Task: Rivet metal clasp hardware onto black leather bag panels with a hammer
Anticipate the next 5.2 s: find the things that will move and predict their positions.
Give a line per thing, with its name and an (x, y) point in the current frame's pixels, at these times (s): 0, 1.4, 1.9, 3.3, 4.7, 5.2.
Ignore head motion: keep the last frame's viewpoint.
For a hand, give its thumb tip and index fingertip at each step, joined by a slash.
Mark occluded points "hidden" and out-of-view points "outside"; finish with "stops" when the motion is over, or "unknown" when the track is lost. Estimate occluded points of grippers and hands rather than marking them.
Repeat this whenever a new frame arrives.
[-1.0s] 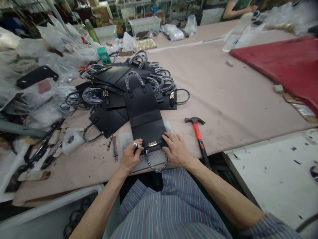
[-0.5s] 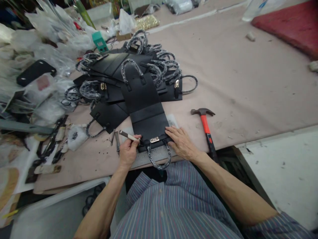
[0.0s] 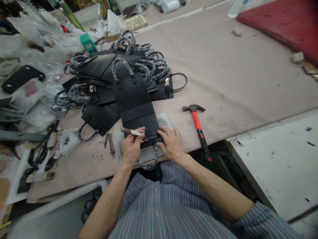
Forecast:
metal punch with crossbar guide: (133, 132) (143, 139) (144, 143) (151, 135) hidden hidden
left hand: (142, 135)/(143, 133) (152, 136)/(152, 134) (154, 138)/(153, 136) (155, 136)/(156, 136) unknown
right hand: (159, 141)/(157, 132) (160, 140)/(160, 133) (161, 140)/(160, 132) (192, 131)/(196, 122) unknown

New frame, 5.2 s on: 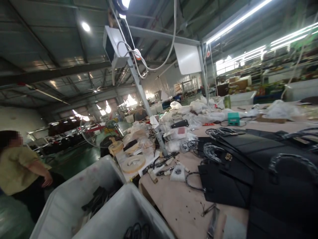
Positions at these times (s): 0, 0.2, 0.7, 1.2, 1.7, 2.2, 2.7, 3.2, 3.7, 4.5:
black leather bag panel with handles: (283, 202) (283, 202) (283, 202) (283, 202) (283, 202) (298, 229) (305, 234) (304, 229) (310, 237) (306, 233)
metal punch with crossbar guide: hidden hidden (181, 181) (179, 189) stops
flat metal pronged punch: (213, 222) (213, 222) (213, 222) (213, 222) (213, 222) (213, 222) (213, 222) (213, 222) (213, 222) (231, 209)

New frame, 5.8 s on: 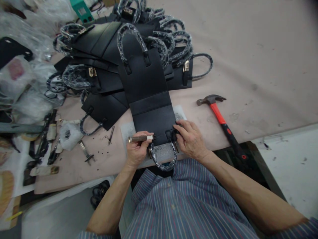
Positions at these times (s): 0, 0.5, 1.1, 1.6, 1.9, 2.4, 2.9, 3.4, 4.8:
claw hammer with red and black handle: (222, 121) (222, 121) (221, 122) (218, 140) hidden (212, 125) stops
flat metal pronged punch: (141, 139) (148, 136) (152, 134) (153, 133) (154, 132) (152, 134) (144, 129) (144, 134) (148, 135)
left hand: (150, 139)/(148, 138) (155, 137)/(155, 135) (156, 139)/(157, 137) (156, 139)/(157, 137) (156, 139)/(157, 138) (156, 139)/(157, 134) (152, 134)/(153, 133) (152, 134)/(152, 132) (156, 136)/(156, 134)
right hand: (178, 135)/(173, 127) (178, 135)/(173, 127) (220, 126)/(224, 128) (208, 153)/(217, 156) (248, 170)/(232, 166) (212, 126)/(212, 135) (174, 140)/(168, 130) stops

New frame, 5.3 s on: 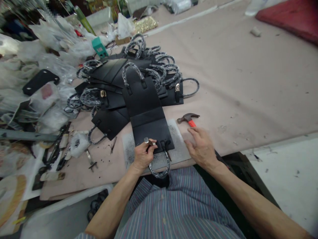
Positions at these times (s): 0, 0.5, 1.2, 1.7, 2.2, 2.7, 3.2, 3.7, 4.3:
claw hammer with red and black handle: (198, 135) (198, 131) (206, 132) (201, 134) stops
flat metal pronged punch: (150, 142) (153, 141) (154, 139) (152, 142) (114, 133) (120, 144) stops
thin metal hole punch: (114, 144) (114, 144) (114, 144) (114, 144) (114, 144) (113, 143) (111, 136) (146, 142) (147, 141)
left hand: (155, 145)/(156, 143) (154, 147)/(156, 145) (155, 146)/(157, 144) (155, 147)/(156, 145) (120, 138)/(120, 141) (111, 146)/(109, 146) (116, 135)/(116, 138) (148, 144)/(148, 142) (149, 143)/(149, 142)
right hand: (187, 141)/(187, 131) (196, 136)/(197, 145) (198, 147)/(210, 154) (173, 144)/(170, 134) (167, 147)/(162, 140) (167, 148)/(163, 144) stops

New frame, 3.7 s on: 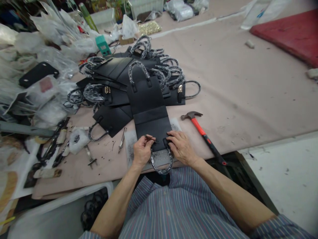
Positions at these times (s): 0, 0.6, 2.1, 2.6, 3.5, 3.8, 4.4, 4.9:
claw hammer with red and black handle: (203, 133) (203, 133) (222, 130) (202, 136) stops
black leather bag panel with handles: (150, 113) (150, 113) (150, 113) (150, 113) (150, 113) (150, 116) (100, 171) hidden
thin metal hole punch: (150, 139) (150, 138) (156, 140) (156, 141) (108, 140) (108, 143) stops
left hand: (152, 140)/(152, 139) (153, 140)/(153, 139) (156, 144)/(159, 142) (156, 144)/(158, 140) (112, 139)/(111, 141) (135, 122)/(131, 119) (58, 210)/(64, 198) unknown
right hand: (170, 143)/(166, 140) (171, 143)/(166, 140) (194, 146)/(193, 151) (201, 134)/(201, 140) (166, 145)/(164, 137) (169, 149)/(163, 142) unknown

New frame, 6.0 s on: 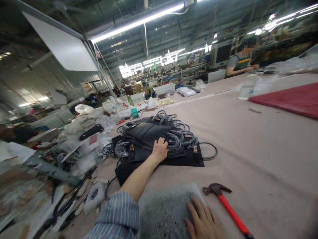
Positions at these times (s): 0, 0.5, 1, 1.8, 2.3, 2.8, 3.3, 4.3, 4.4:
black leather bag panel with handles: (148, 135) (154, 148) outside (159, 176) (162, 177) (162, 178) stops
thin metal hole punch: (122, 204) (122, 204) (122, 204) (122, 204) (122, 204) (122, 204) (122, 204) (125, 195) (125, 195)
left hand: (169, 150)/(168, 145) (168, 171)/(169, 172) outside/(231, 232) (159, 224)/(153, 205) (163, 223)/(159, 201) (166, 224)/(169, 217) (170, 229)/(171, 224) (134, 206)/(133, 209) (122, 204)/(121, 207)
right hand: (189, 218)/(187, 204) (186, 216)/(187, 200) outside (176, 184)/(178, 174) (197, 234)/(194, 222) (188, 232)/(183, 216) (178, 225)/(175, 217) (180, 226)/(178, 216) (180, 225)/(178, 215)

